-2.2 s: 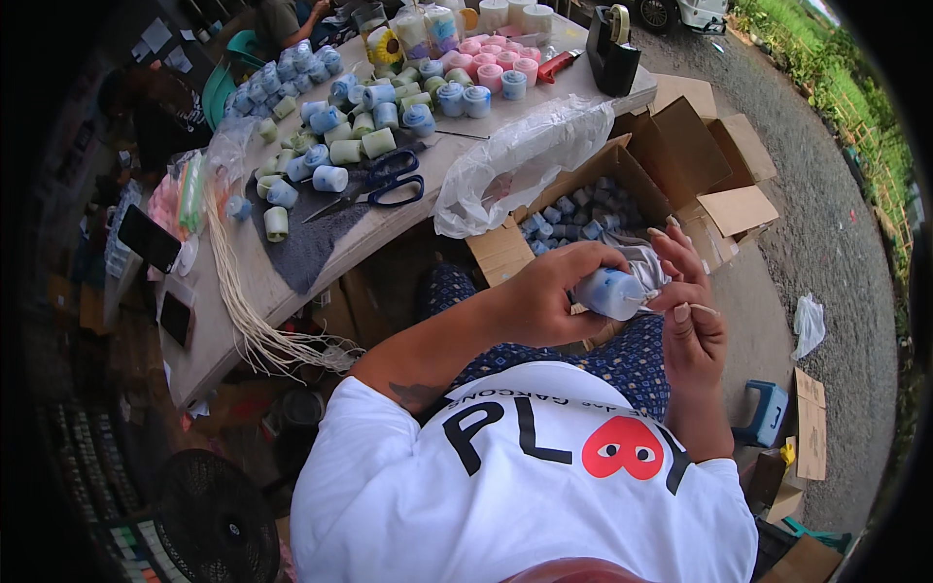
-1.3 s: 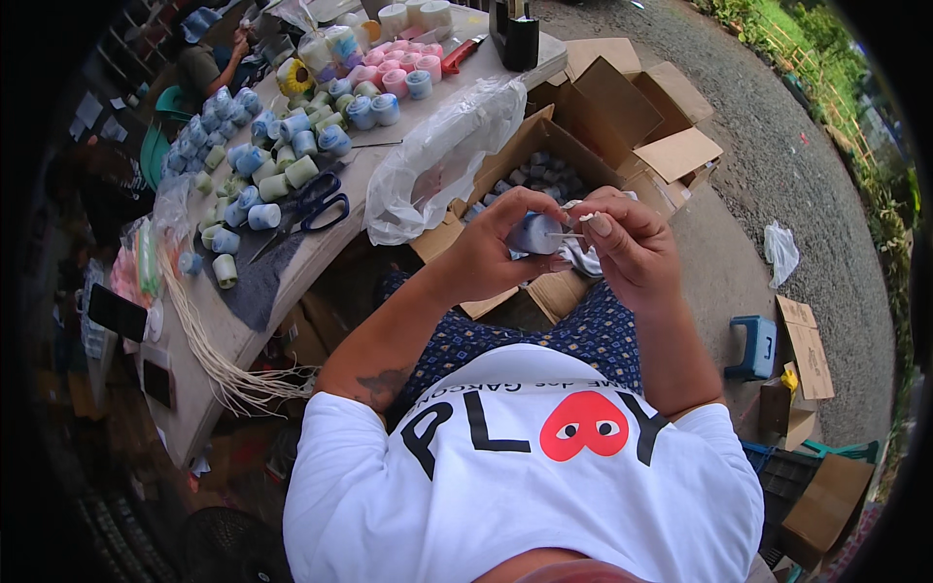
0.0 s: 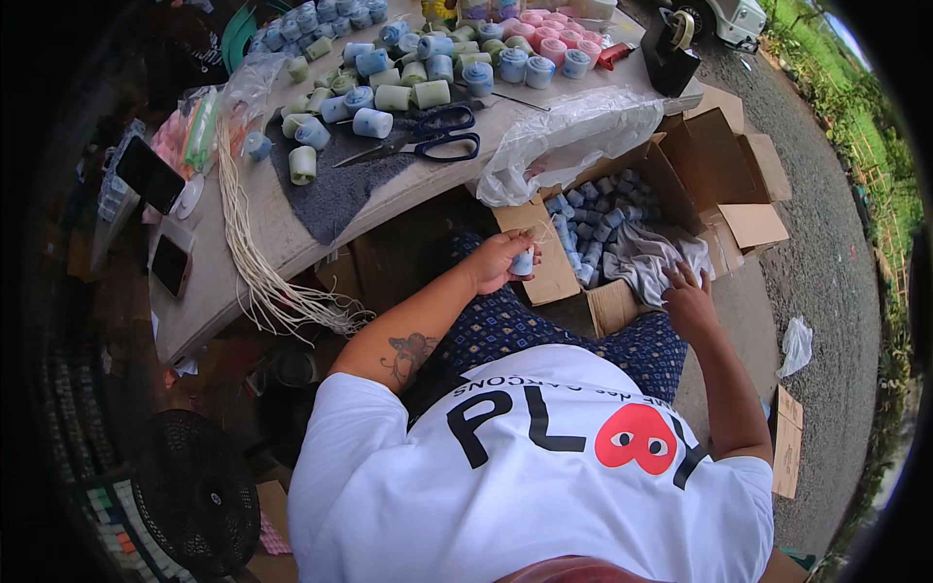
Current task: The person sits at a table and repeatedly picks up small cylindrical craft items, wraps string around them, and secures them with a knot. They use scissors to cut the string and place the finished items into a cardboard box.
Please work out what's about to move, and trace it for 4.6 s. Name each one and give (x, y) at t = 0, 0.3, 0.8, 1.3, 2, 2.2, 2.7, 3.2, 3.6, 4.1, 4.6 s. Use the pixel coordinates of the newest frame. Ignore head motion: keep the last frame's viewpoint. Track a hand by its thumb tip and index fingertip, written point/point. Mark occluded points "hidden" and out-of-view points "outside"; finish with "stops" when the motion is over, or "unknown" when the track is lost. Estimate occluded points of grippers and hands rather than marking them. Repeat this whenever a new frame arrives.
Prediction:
small blue candle with string wick: (522, 261) (504, 258) (502, 255) (501, 261) (495, 263) (497, 263) (499, 263) stops
white terry towel: hidden hidden hidden (676, 361) (671, 430) (635, 415) (600, 393) (733, 431) (674, 372) (838, 380) (668, 442)
left hand: (529, 232)/(535, 244) (503, 229)/(507, 240) (501, 228)/(507, 237) (504, 233)/(507, 241) (502, 235)/(504, 246) (505, 236)/(505, 247) (504, 236)/(508, 246) (509, 238)/(513, 249) stops
right hand: (666, 303)/(668, 294) (635, 546)/(643, 543) (647, 566)/(652, 560) (694, 372)/(699, 366) (767, 578)/outside (731, 569)/outside (643, 544)/(604, 577) (783, 525)/(766, 526) (686, 388)/(691, 370) (860, 406)/(823, 344) (731, 548)/(674, 552)

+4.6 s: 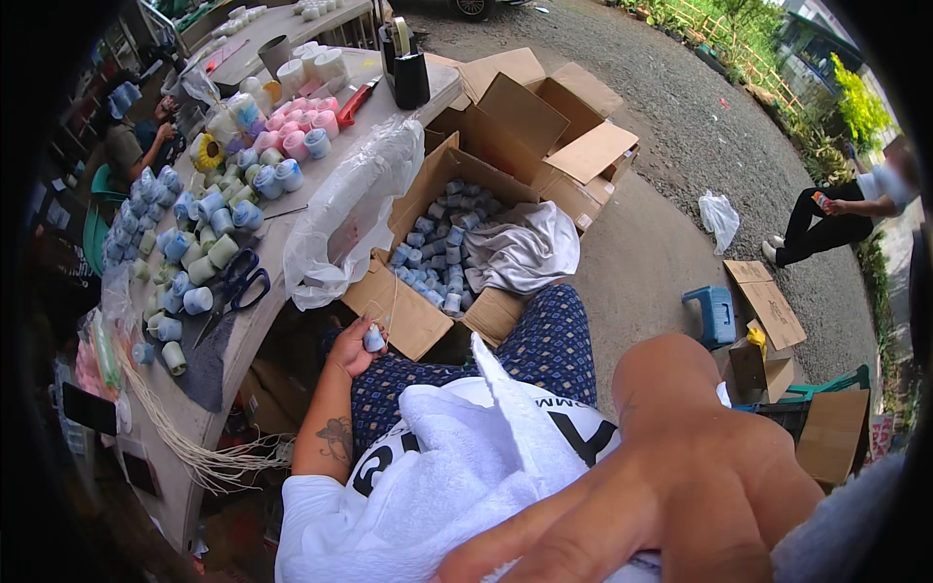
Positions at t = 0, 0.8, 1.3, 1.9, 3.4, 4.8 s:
small blue candle with string wick: (373, 338) (377, 338) (367, 337) (377, 338) (456, 327) (447, 325)
white terry towel: (459, 474) (594, 420) (440, 428) (671, 428) (513, 363) (513, 363)
left hand: (364, 313)/(373, 322) (370, 311)/(380, 324) (360, 311)/(367, 319) (367, 313)/(376, 320) (458, 298)/(469, 303) (462, 311)/(462, 302)
right hand: (570, 569)/outside (558, 486)/(515, 481) (466, 571)/outside (800, 511)/(765, 528) (477, 281)/(466, 276) (480, 319)/(478, 312)

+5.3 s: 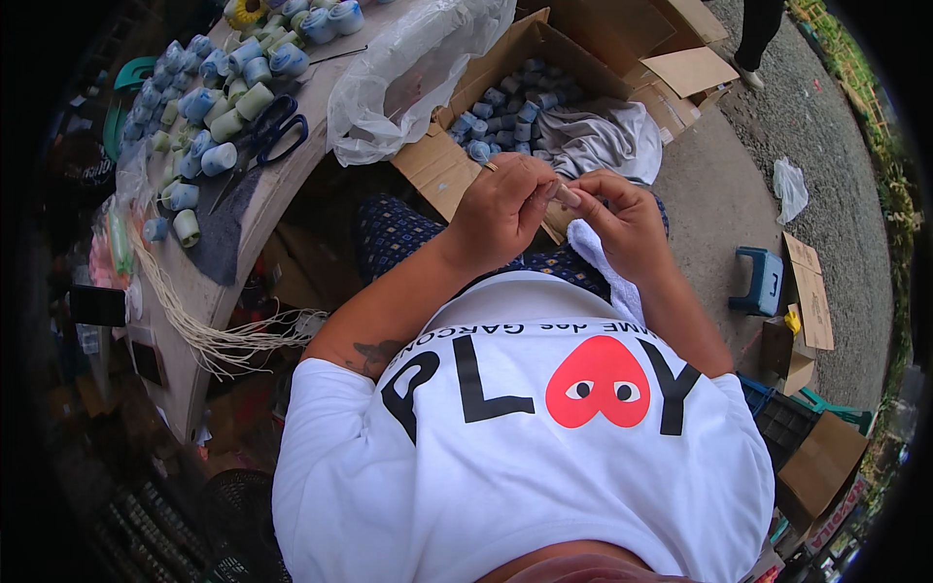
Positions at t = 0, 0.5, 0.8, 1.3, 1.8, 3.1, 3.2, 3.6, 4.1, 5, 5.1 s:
left hand: (548, 184)/(549, 183) (551, 190)/(549, 175) (550, 212)/(549, 192) (534, 177)/(535, 172) (532, 176)/(541, 185) (537, 176)/(542, 181) (537, 177)/(542, 180) (534, 176)/(541, 184) (542, 184)/(549, 194) (545, 203)/(545, 208) (544, 201)/(543, 205)
right hand: (566, 197)/(562, 197) (568, 194)/(563, 186) (582, 187)/(581, 181) (552, 193)/(541, 195) (548, 194)/(547, 185) (555, 188)/(551, 190) (556, 189)/(551, 190) (558, 190)/(552, 191) (558, 193)/(551, 195) (557, 214)/(557, 213) (558, 212)/(558, 209)

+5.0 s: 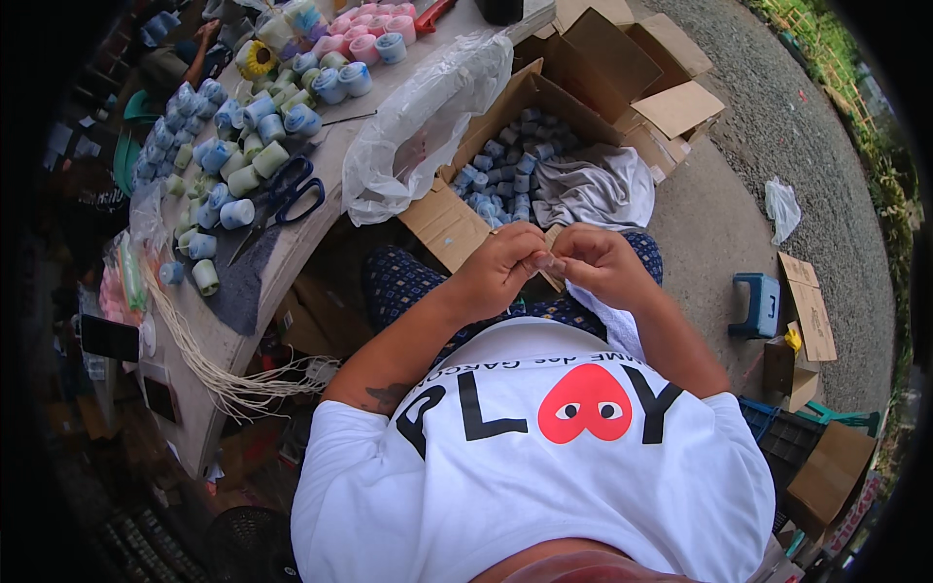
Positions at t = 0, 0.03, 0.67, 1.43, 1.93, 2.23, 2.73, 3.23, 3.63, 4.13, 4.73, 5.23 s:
small blue candle with string wick: hidden hidden (527, 258) hidden hidden hidden (497, 231) (455, 204) (461, 226) (472, 205) (522, 199) (510, 194)
blue-handled scissors: (278, 206) (278, 206) (278, 206) (278, 206) (278, 206) (278, 206) (278, 206) (278, 206) (273, 212) (510, 142) (637, 143) (642, 132)
left hand: (545, 257)/(545, 261) (544, 255)/(544, 259) (536, 242)/(540, 244) (540, 246)/(539, 247) (538, 243)/(537, 245) (538, 246)/(536, 250) (528, 261)/(516, 209) (492, 225)/(474, 191) (491, 237)/(462, 198) (505, 221)/(478, 192) (548, 210)/(534, 184) (541, 209)/(525, 187)
right hand: (556, 266)/(556, 265) (557, 265)/(557, 261) (557, 258)/(554, 243) (561, 260)/(559, 248) (555, 260)/(556, 239) (556, 265)/(552, 251) (541, 251)/(534, 207) (490, 171)/(469, 148) (318, 184)/(301, 181) (505, 205)/(492, 164) (585, 201)/(591, 162) (574, 190)/(576, 157)

